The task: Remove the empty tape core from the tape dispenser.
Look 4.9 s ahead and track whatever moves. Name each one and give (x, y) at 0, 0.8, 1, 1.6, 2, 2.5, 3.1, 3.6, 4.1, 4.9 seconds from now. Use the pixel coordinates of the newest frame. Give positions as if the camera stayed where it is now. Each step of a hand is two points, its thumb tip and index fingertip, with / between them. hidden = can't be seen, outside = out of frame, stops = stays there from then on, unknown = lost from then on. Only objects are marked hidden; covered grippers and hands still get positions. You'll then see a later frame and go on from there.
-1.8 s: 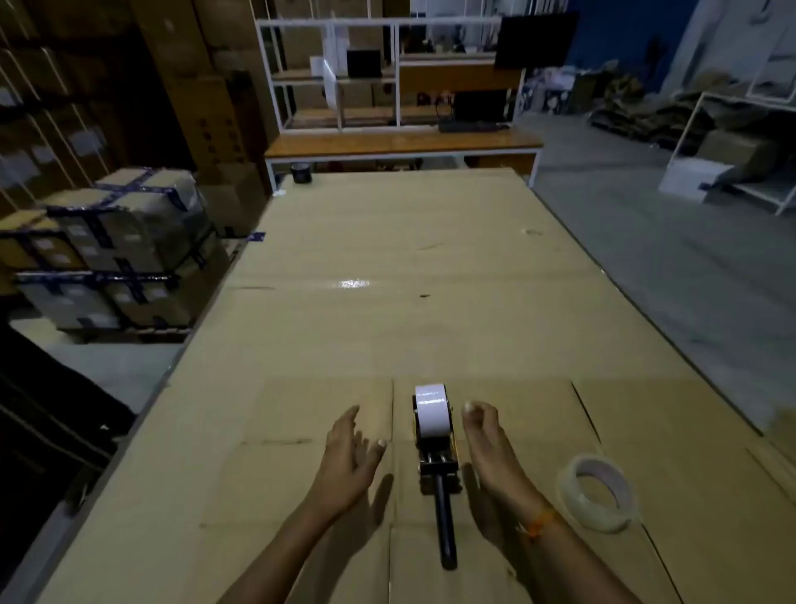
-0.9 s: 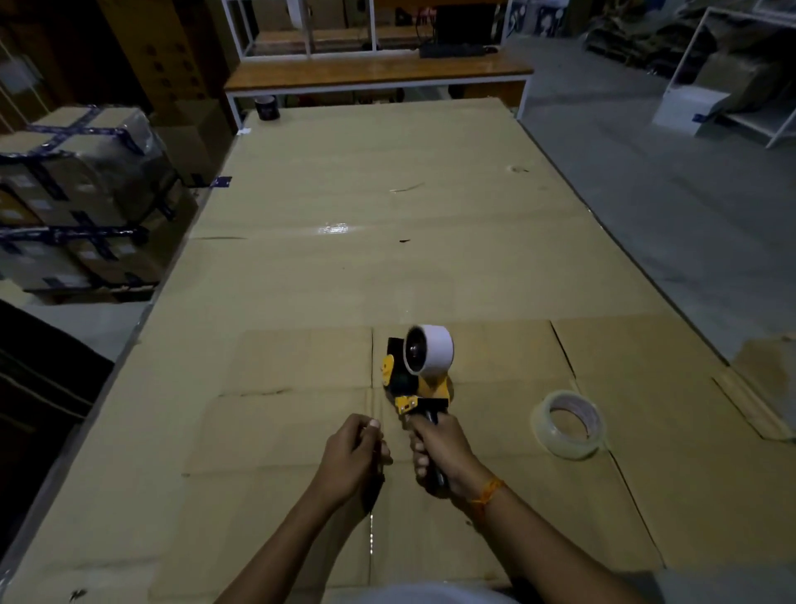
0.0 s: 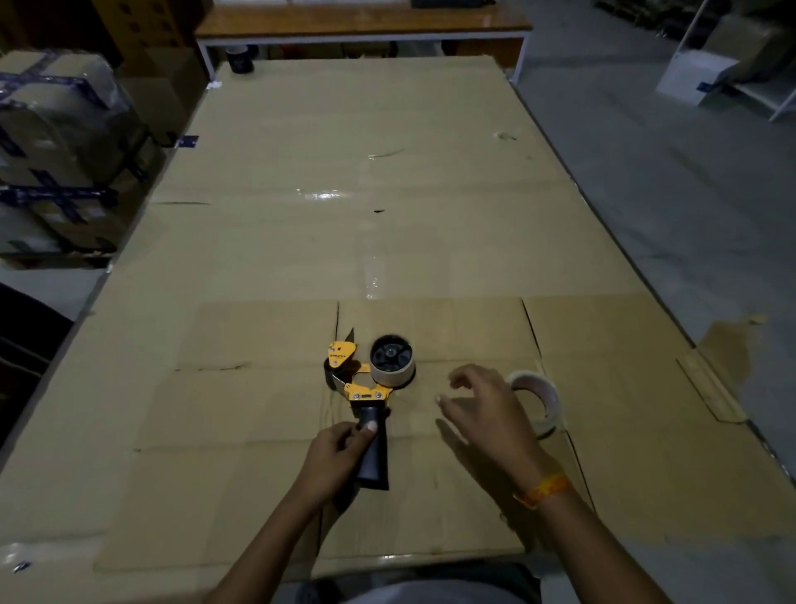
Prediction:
yellow and black tape dispenser: (367, 394) (375, 399) (375, 398) (370, 402) (367, 404) (371, 405) (376, 409) (375, 413) (372, 417) (365, 416)
left hand: (376, 421)/(363, 451) (395, 429)/(382, 451) (393, 435)/(379, 454) (393, 435)/(379, 451) (385, 437)/(365, 456) (362, 387)/(351, 398) (376, 359)/(360, 373) (382, 378)/(388, 385) (379, 377)/(381, 379) (382, 379)/(388, 390)
right hand: (438, 397)/(447, 382) (402, 357)/(416, 353) (401, 367)/(416, 358) (401, 367)/(407, 358) (404, 363)/(415, 368) (396, 354)/(399, 355) (391, 352)/(397, 350) (399, 396)/(392, 353) (384, 391)/(395, 345) (383, 400)/(384, 344)

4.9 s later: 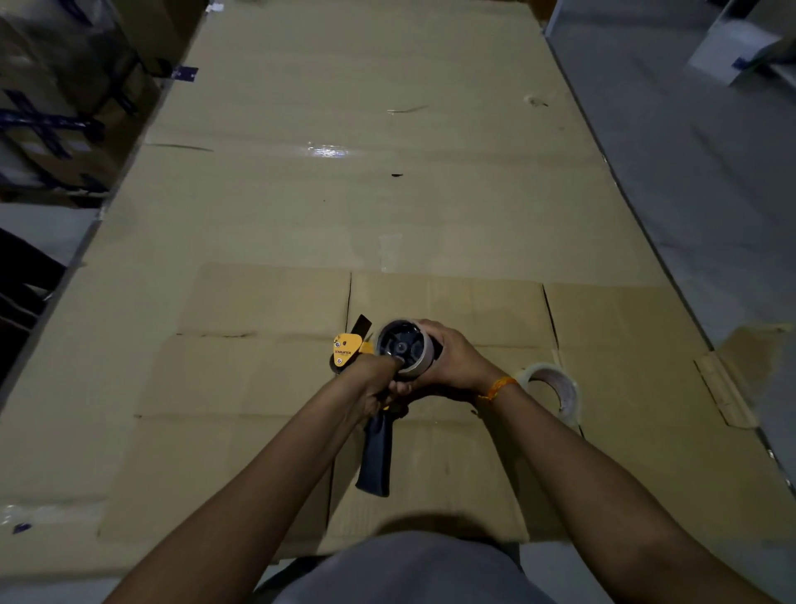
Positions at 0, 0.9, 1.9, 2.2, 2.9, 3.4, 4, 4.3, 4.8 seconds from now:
yellow and black tape dispenser: (379, 399) (384, 396) (382, 394) (383, 394) (376, 380) (374, 380) (387, 372) (382, 377) (399, 373)
empty white tape core: (405, 347) (412, 341) (417, 343) (417, 340) (401, 318) (400, 320) (368, 291) (392, 308) (433, 315)
left hand: (398, 361)/(402, 372) (422, 385)/(407, 304) (429, 369)/(421, 319) (435, 361)/(412, 321) (422, 333)/(390, 313) (419, 334)/(383, 325) (397, 294)/(348, 298) (423, 310)/(373, 291) (456, 332)/(412, 281)
right hand: (398, 384)/(400, 324) (400, 374)/(399, 327) (400, 371)/(406, 331) (401, 366)/(403, 328) (396, 356)/(394, 310) (397, 352)/(398, 304) (405, 360)/(410, 309) (402, 370)/(409, 303) (417, 352)/(426, 283)

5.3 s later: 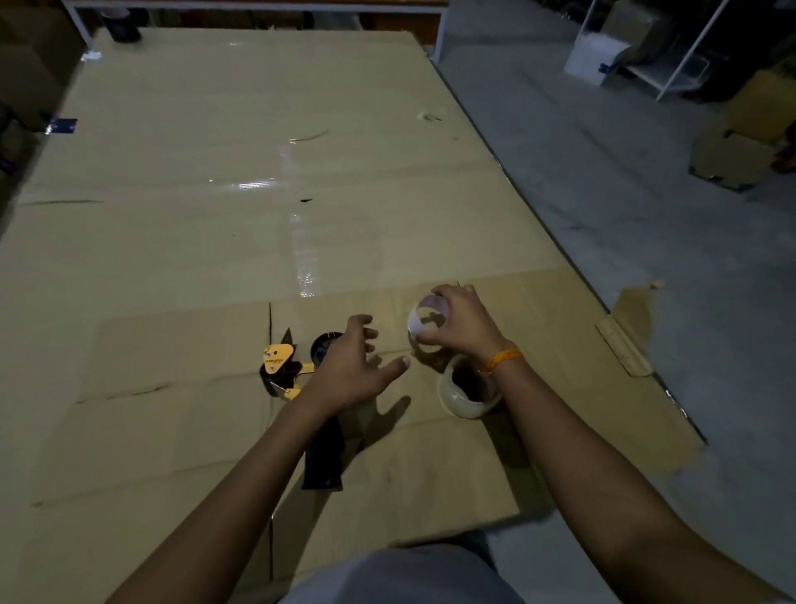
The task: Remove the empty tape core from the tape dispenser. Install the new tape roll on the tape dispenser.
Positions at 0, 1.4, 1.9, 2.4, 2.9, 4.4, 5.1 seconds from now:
yellow and black tape dispenser: (305, 389) (308, 393) (296, 398) (295, 398) (294, 399) (280, 395) (289, 393)
clear tape roll: (470, 386) (378, 342) (322, 345) (326, 354) stops
left hand: (406, 358)/(372, 316) (323, 464)/(308, 473) (326, 458)/(305, 470) (326, 458)/(306, 468) (326, 458)/(321, 467) (251, 408)/(255, 389) (254, 401)/(266, 394)
right hand: (413, 339)/(431, 301) (353, 369)/(398, 299) (308, 378)/(327, 311) (308, 384)/(335, 320) (346, 380)/(338, 360) (288, 420)/(284, 387) (301, 379)/(330, 319)

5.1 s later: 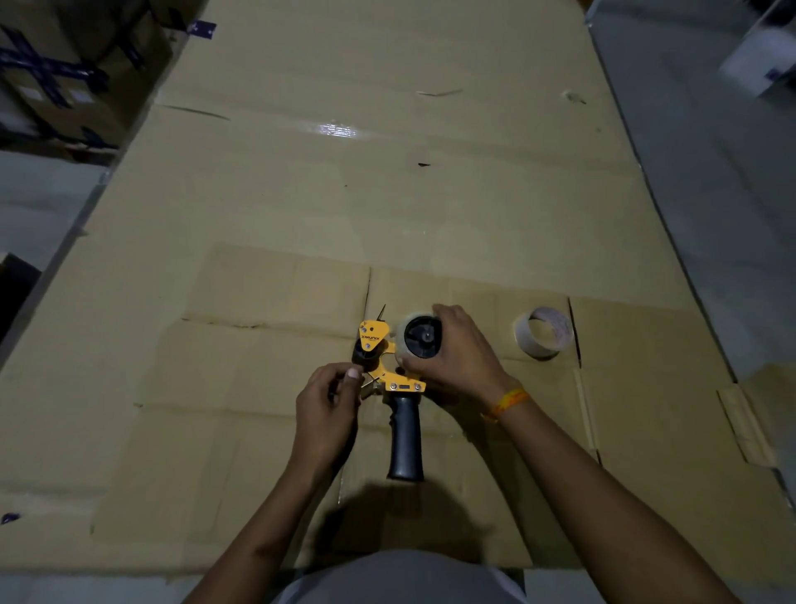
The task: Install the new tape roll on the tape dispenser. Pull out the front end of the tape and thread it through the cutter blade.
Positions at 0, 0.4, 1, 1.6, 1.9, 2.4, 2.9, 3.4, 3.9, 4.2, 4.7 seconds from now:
yellow and black tape dispenser: (400, 384) (402, 384) (408, 385) (406, 384) (406, 386) (404, 385) (400, 383) (402, 383) (431, 372) (429, 370) (413, 390)
left hand: (351, 372)/(363, 369) (375, 368)/(380, 377) (395, 357)/(382, 358) (386, 356)/(379, 363) (391, 362)/(380, 359) (382, 374)/(373, 371) (365, 373)/(356, 370) (360, 379)/(352, 380) (367, 362)/(368, 361) (376, 329)/(376, 326) (385, 306)/(387, 300)
right hand: (398, 362)/(436, 306) (422, 380)/(411, 299) (422, 376)/(420, 305) (427, 379)/(416, 311) (432, 381)/(414, 312) (432, 383)/(409, 312) (434, 370)/(405, 306) (395, 427)/(399, 422) (449, 406)/(450, 408) (445, 416)/(435, 406) (415, 446)/(413, 459)

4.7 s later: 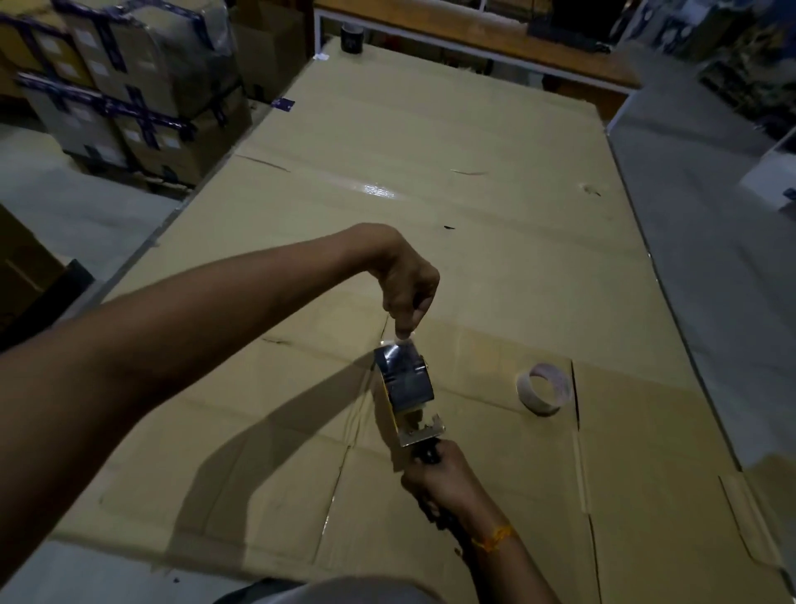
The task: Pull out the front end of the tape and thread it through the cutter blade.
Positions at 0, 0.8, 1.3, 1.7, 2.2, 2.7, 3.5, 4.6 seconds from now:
yellow and black tape dispenser: (414, 417) (413, 424) (416, 416) (425, 407) (426, 401) (425, 402) (435, 406) (424, 412)
clear tape roll: hidden hidden hidden (418, 381) (421, 379) (421, 380) (453, 365) (443, 371)
left hand: (400, 333)/(402, 328) (397, 353)/(404, 345) (389, 349)/(400, 344) (408, 333)/(412, 333) (413, 336)/(407, 331) (410, 338)/(406, 332) (398, 351)/(403, 344) (389, 324)/(389, 325)
right hand: (409, 471)/(405, 484) (408, 478)/(409, 489) (399, 462)/(403, 452) (427, 422)/(428, 416) (435, 406)/(428, 413) (438, 394)/(428, 418) (425, 415)/(443, 401) (436, 395)/(459, 396)

